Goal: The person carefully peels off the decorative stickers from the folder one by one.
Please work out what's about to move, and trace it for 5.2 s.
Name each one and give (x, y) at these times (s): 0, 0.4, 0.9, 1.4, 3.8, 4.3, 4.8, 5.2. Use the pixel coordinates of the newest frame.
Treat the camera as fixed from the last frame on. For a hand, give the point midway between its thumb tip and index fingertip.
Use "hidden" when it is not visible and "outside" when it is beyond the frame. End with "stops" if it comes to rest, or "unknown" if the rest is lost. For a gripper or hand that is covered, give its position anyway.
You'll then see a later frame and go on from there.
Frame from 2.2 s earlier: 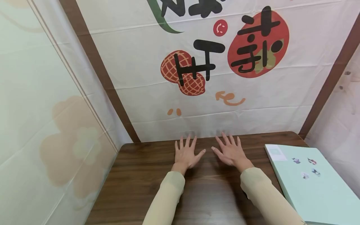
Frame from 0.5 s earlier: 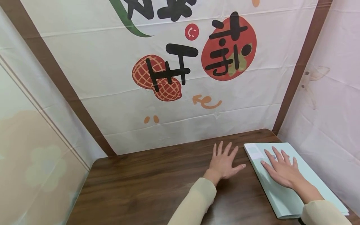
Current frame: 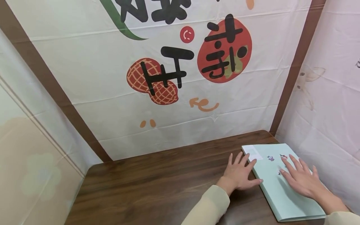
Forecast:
mint green folder: (284, 183) (284, 183) (282, 178) (283, 179) (267, 182) (260, 185) (252, 187) (244, 188)
left hand: (252, 168) (261, 178) (266, 186) (266, 188) (253, 194) (244, 196) (235, 197) (228, 197)
right hand: (273, 163) (280, 168) (287, 174) (286, 179) unknown

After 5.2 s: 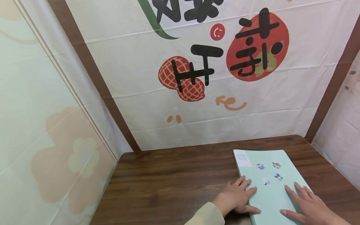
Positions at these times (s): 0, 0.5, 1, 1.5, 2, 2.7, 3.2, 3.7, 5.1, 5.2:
mint green folder: (274, 189) (263, 188) (253, 189) (244, 189) (237, 189) (228, 190) (223, 190) (220, 190) (217, 190) (217, 191)
left hand: (252, 199) (241, 199) (231, 199) (222, 200) (213, 200) (204, 202) (199, 203) (196, 203) (192, 186) (191, 182)
right hand: (275, 197) (265, 197) (255, 199) (247, 201) (239, 203) (231, 205) (227, 207) (223, 207) (220, 207) (220, 207)

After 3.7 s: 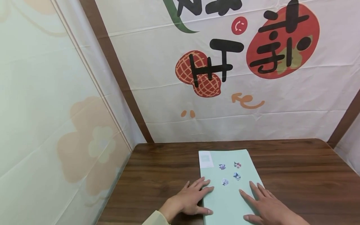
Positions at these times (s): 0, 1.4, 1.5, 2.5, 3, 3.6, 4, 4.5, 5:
red and white cartoon sticker: (237, 165) (237, 165) (237, 165) (237, 165) (237, 165) (237, 165) (237, 165) (232, 163) (231, 159)
left hand: (206, 198) (203, 182) (202, 178) (204, 169) (204, 169) unknown
right hand: (234, 204) (230, 204) (230, 204) (231, 201) (232, 183) (230, 173) (228, 170) (225, 163) (224, 160)

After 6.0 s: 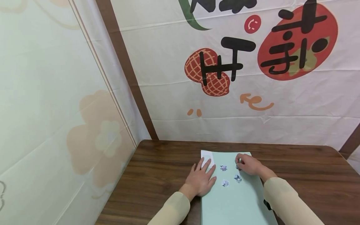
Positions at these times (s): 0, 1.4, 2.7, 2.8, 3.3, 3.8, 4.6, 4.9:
red and white cartoon sticker: (238, 166) (240, 166) (242, 165) (242, 165) (246, 167) (262, 168) (282, 173) (289, 173)
right hand: (229, 164) (232, 163) (235, 160) (235, 160) (240, 163) (254, 163) (276, 169) (282, 168)

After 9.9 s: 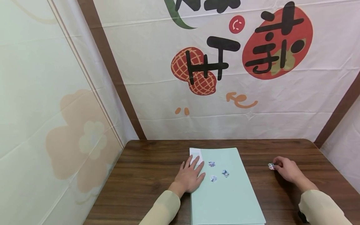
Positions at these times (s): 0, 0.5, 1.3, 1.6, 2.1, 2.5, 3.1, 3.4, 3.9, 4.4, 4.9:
right hand: (266, 165) (268, 165) (267, 166) (266, 165) (248, 166) (234, 169) (221, 173) (218, 173) stops

